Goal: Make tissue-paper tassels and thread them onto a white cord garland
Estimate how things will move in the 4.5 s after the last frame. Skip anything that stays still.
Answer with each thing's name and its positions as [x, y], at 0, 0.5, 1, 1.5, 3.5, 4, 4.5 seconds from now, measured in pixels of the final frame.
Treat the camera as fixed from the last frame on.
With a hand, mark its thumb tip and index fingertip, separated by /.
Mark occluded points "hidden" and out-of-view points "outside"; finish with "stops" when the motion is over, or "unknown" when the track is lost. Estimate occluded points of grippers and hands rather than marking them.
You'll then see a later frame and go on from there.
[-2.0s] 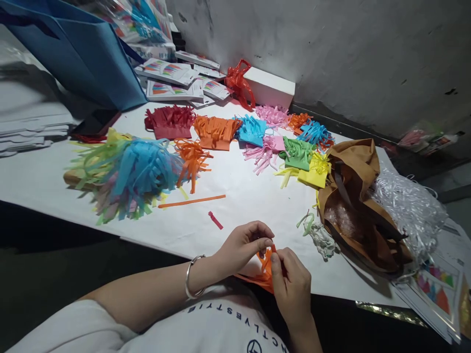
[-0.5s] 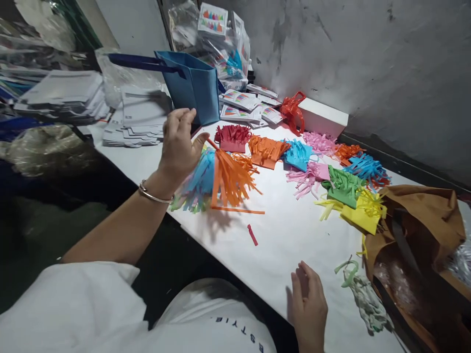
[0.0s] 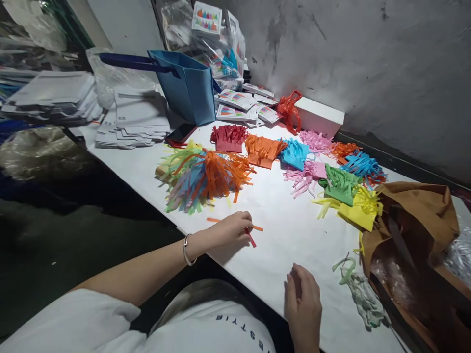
short red paper scrap: [252, 239] [254, 222] [257, 223] [347, 326] hidden hidden hidden
folded stack of red fringed tissue: [229, 138] [229, 138] [229, 138] [229, 138] [229, 138] [237, 131] [305, 235]
left hand: [251, 232]/[249, 234] [245, 223]/[247, 228] [247, 224]/[246, 229] [336, 323]/[332, 326] [266, 145]/[263, 140] [246, 127]/[243, 122] [310, 239]/[301, 238]
right hand: [290, 278]/[293, 267] [290, 279]/[292, 267] [290, 280]/[291, 268] [338, 334]/[333, 320] unknown

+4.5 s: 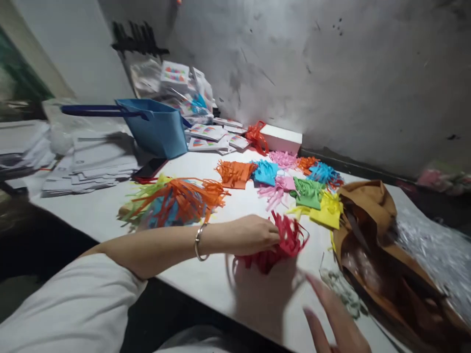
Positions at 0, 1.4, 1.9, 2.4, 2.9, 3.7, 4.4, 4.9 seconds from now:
folded stack of red fringed tissue: [278, 245] [281, 273] [281, 273] [281, 274] [280, 274] [280, 274] [281, 276] [283, 281]
left hand: [277, 247]/[271, 248] [270, 290]/[277, 286] [268, 294]/[273, 286] [268, 297]/[270, 295] [268, 297]/[268, 301] [265, 302]/[270, 303] [266, 306]/[269, 309] [265, 314]/[270, 318]

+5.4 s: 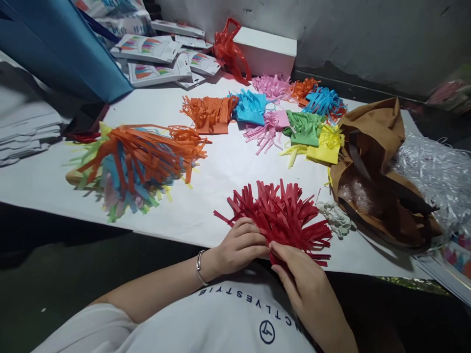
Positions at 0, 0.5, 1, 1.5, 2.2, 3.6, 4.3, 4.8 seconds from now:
folded stack of red fringed tissue: [280, 218] [279, 217] [279, 217] [279, 216] [279, 213] [216, 102] [183, 104] [160, 105]
red fringed tissue sheet: hidden hidden hidden hidden hidden [164, 238] [164, 238] [260, 234]
left hand: [263, 253]/[269, 252] [265, 249]/[271, 248] [266, 247]/[270, 247] [274, 252]/[275, 250] [268, 247]/[278, 255] outside unknown
right hand: [279, 267]/[270, 245] [284, 258]/[281, 260] [287, 258]/[290, 262] [289, 257]/[287, 250] [288, 262]/[276, 242] unknown

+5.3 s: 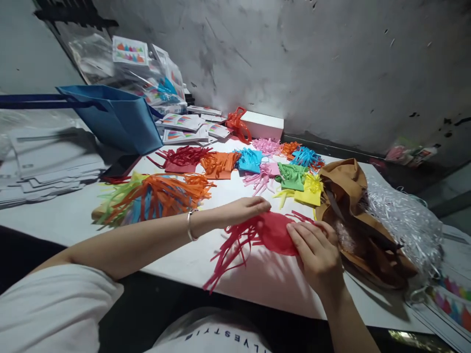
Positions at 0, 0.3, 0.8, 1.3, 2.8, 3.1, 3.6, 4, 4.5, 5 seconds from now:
red fringed tissue sheet: [274, 233] [273, 249] [304, 245] [257, 244] [261, 248] [263, 249] [262, 248] [258, 248] [261, 253] [261, 252]
left hand: [273, 206]/[272, 216] [271, 214]/[267, 234] [282, 279]/[285, 283] [222, 231]/[228, 219] [251, 251]/[252, 256] [255, 235]/[250, 240] [249, 234]/[246, 238] [249, 234]/[246, 235] [253, 249]/[250, 253] [251, 234]/[246, 239]
right hand: [298, 240]/[286, 228] [303, 256]/[286, 242] [340, 242]/[326, 224] [275, 267]/[264, 251] [278, 264]/[272, 261] [278, 244]/[279, 252] [278, 244]/[280, 250] [267, 249]/[264, 248] [268, 256]/[264, 255] [277, 243]/[278, 247]

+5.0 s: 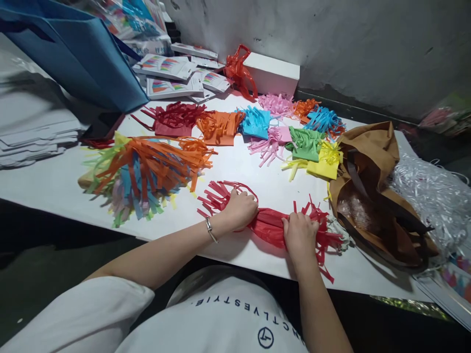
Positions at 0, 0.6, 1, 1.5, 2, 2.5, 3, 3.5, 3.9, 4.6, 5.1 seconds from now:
red fringed tissue sheet: [269, 227] [266, 227] [270, 230] [268, 229] [271, 232] [273, 233] [271, 231] [273, 227] [261, 213] stops
red paper tassel: hidden hidden hidden hidden hidden hidden hidden [338, 212] [310, 251] [309, 292] [334, 288]
left hand: [257, 207]/[252, 212] [261, 221]/[258, 225] [256, 216]/[253, 223] [261, 219]/[259, 220] [261, 221]/[259, 226] [262, 218]/[262, 223] [269, 221]/[264, 223] [265, 232]/[268, 212] [291, 256]/[300, 257] [340, 282]/[323, 276] [341, 268]/[341, 273]
right hand: [286, 217]/[287, 221] [273, 227]/[268, 229] [285, 229]/[284, 231] [274, 227]/[271, 229] [282, 230]/[278, 231] [284, 224]/[284, 229] [278, 226]/[274, 226] [374, 243]/[374, 240] [367, 293]/[359, 281] [328, 279]/[329, 267] [340, 277]/[332, 272]

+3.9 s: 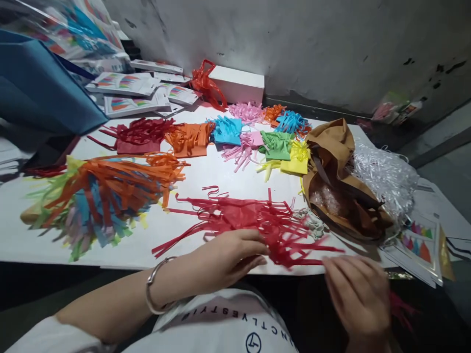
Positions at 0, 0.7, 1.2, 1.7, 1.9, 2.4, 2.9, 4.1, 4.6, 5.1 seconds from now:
red paper tassel: [283, 244] [276, 280] [297, 273] [307, 273] [310, 275] [311, 269] [287, 274] [267, 274] [247, 272] [137, 178]
left hand: [260, 251]/[271, 250] [303, 264]/[292, 264] [307, 253]/[308, 257] [326, 201]/[326, 206] [328, 201]/[328, 206] [323, 249]/[311, 237] [291, 258]/[283, 243] [264, 256]/[271, 255] [233, 256]/[243, 255] [44, 147]/[56, 140]
right hand: [332, 270]/[324, 261] [297, 266]/[295, 254] [309, 261]/[302, 259] [336, 275]/[326, 281] [338, 278]/[329, 282] [333, 269]/[326, 269] [297, 264]/[288, 265] [271, 266]/[267, 263] [252, 264]/[249, 268] unknown

